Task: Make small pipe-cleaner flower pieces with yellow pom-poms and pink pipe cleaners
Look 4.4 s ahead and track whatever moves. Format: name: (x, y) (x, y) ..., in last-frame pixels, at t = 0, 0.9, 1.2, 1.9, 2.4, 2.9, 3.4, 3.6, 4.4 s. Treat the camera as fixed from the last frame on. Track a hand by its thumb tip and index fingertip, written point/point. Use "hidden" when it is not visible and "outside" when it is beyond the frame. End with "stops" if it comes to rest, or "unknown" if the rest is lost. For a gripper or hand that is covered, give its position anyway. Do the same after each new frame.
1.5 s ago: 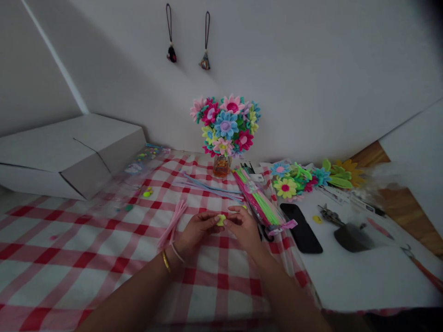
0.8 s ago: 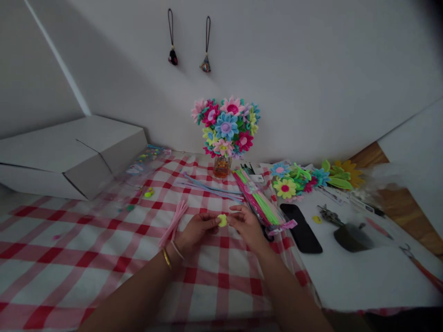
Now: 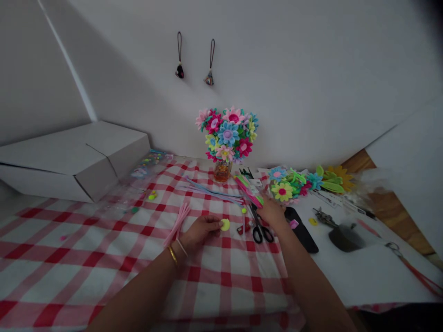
yellow pipe-cleaner coil: (225, 224) hidden hidden (222, 238) stops
bag of colorful pipe cleaners: (255, 196) (223, 219) (204, 206) (203, 219) (216, 253) (215, 201) (203, 198) stops
left hand: (224, 223)/(225, 224) (214, 212)/(220, 206) (202, 201)/(202, 196) (197, 205)/(198, 204) (219, 247)/(225, 240) (214, 216)/(226, 212) (201, 204)/(199, 197) (201, 204)/(197, 198) (196, 198)/(197, 195)
right hand: (260, 210)/(262, 195) (235, 220)/(227, 220) (243, 210)/(234, 209) (252, 220)/(244, 217) (249, 212)/(239, 212) (237, 216)/(231, 211) (260, 207)/(251, 201) (257, 208)/(259, 205) (245, 222)/(247, 221)

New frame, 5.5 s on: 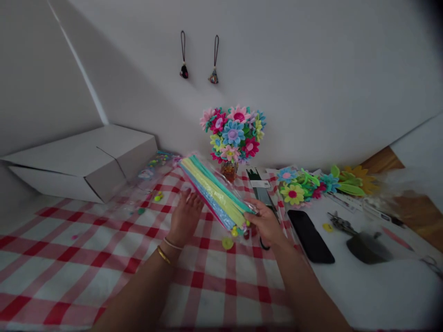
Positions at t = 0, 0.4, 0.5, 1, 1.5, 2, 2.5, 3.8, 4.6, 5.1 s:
yellow pipe-cleaner coil: (228, 243) (228, 243) (228, 243) (228, 243) (228, 243) (228, 243) (228, 243) (224, 242) (225, 230) (222, 219)
bag of colorful pipe cleaners: (215, 194) (208, 186) (203, 185) (206, 187) stops
left hand: (189, 194)/(191, 191) (192, 197)/(188, 193) (194, 199)/(191, 195) (187, 215)/(180, 213) (186, 227)/(182, 223) (215, 279)/(213, 247) (214, 296)/(214, 256) (212, 213)/(211, 216) (219, 218)/(221, 216) (219, 219)/(220, 219)
right hand: (246, 213)/(245, 199) (238, 195)/(226, 189) (235, 200)/(224, 194) (233, 229)/(229, 225) (234, 253)/(226, 232) (223, 275)/(221, 242) (227, 283)/(224, 246) (227, 245)/(227, 245) (228, 234)/(227, 225) (226, 218)/(228, 209)

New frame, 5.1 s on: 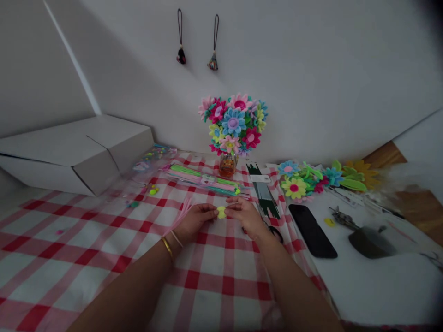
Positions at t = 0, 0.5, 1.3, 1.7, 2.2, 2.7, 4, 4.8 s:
yellow pipe-cleaner coil: (221, 212) (222, 216) (221, 209) (226, 208) (209, 204) stops
left hand: (218, 212)/(219, 212) (220, 215)/(220, 216) (219, 214)/(218, 212) (213, 206)/(210, 210) (185, 214)/(182, 214) (191, 206)/(189, 213) (189, 203)/(187, 207) (193, 199)/(189, 206)
right hand: (226, 211)/(227, 202) (226, 214)/(228, 205) (226, 208)/(229, 203) (230, 208)/(233, 202) (243, 201)/(242, 199) (239, 206)/(237, 207) (249, 216)/(251, 208) (259, 218)/(258, 209)

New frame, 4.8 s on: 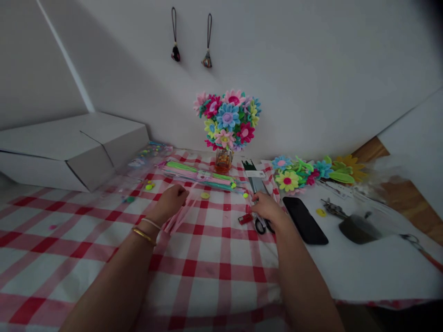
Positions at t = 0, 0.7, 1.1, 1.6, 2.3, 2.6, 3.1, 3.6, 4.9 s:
pink pipe cleaner: (179, 212) (220, 207) (217, 213) (219, 216) (218, 214) (217, 215) (217, 210) (218, 211) (220, 207)
left hand: (189, 192)/(185, 199) (215, 211)/(213, 216) (213, 218)/(215, 221) (217, 217)/(219, 217) (218, 212)/(221, 210) (218, 215)/(218, 213) (218, 211)/(217, 208) (219, 213)/(221, 208) (217, 211)/(218, 213)
right hand: (254, 209)/(253, 202) (229, 204)/(226, 204) (223, 217)/(219, 220) (221, 208)/(222, 212) (223, 206)/(224, 201) (224, 206)/(227, 202) (223, 209)/(220, 202) (223, 208)/(218, 203) (225, 208)/(223, 198)

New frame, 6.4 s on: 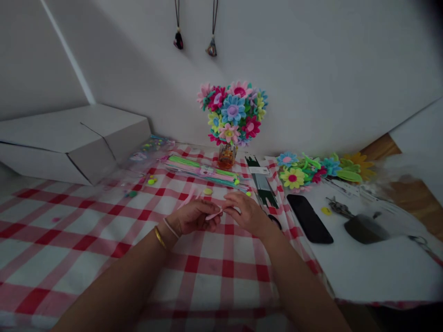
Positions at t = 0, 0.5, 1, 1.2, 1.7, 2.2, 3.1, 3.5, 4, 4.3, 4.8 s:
pink pipe cleaner: (217, 212) (216, 212) (220, 205) (223, 200) (221, 199) (223, 194) (223, 200) (221, 202) (217, 199) (218, 199) (220, 210)
left hand: (220, 211)/(221, 215) (219, 210)/(216, 215) (220, 207)/(220, 214) (220, 204)/(220, 206) (219, 201)/(222, 202) (220, 198)/(221, 195) (222, 204)/(222, 210) (221, 197)/(222, 203) (219, 195)/(218, 195) (219, 196)/(219, 195) (223, 210)/(220, 218)
right hand: (226, 210)/(220, 198) (225, 211)/(217, 199) (223, 205)/(228, 194) (228, 200)/(228, 195) (224, 200)/(228, 194) (229, 200)/(234, 191) (227, 201)/(228, 193) (227, 201)/(224, 205) (221, 200)/(215, 206) (221, 201)/(219, 210) (224, 212)/(223, 215)

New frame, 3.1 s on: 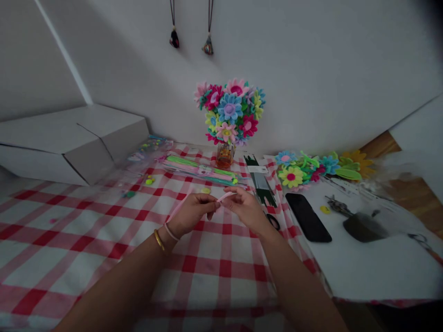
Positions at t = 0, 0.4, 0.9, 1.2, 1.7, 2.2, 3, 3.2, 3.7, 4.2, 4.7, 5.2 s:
pink pipe cleaner: (220, 200) (218, 202) (214, 198) (215, 199) (217, 209) (217, 209) (216, 208) (220, 204) (217, 204) stops
left hand: (219, 204)/(219, 210) (217, 196)/(219, 203) (216, 194)/(215, 195) (216, 196)/(216, 194) (220, 209)/(217, 218) (219, 206)/(217, 210) (217, 208)/(216, 213) (218, 208)/(220, 211) (218, 203)/(217, 208) (218, 205)/(219, 207) (217, 201)/(216, 206) (217, 201)/(218, 205)
right hand: (224, 201)/(225, 193) (224, 200)/(222, 205) (217, 200)/(212, 206) (218, 201)/(216, 210) (221, 212)/(221, 215) (217, 212)/(215, 206) (220, 213)/(222, 219) (222, 210)/(224, 219) (221, 208)/(218, 209) (223, 200)/(224, 214) (224, 208)/(221, 209) (222, 202)/(222, 204)

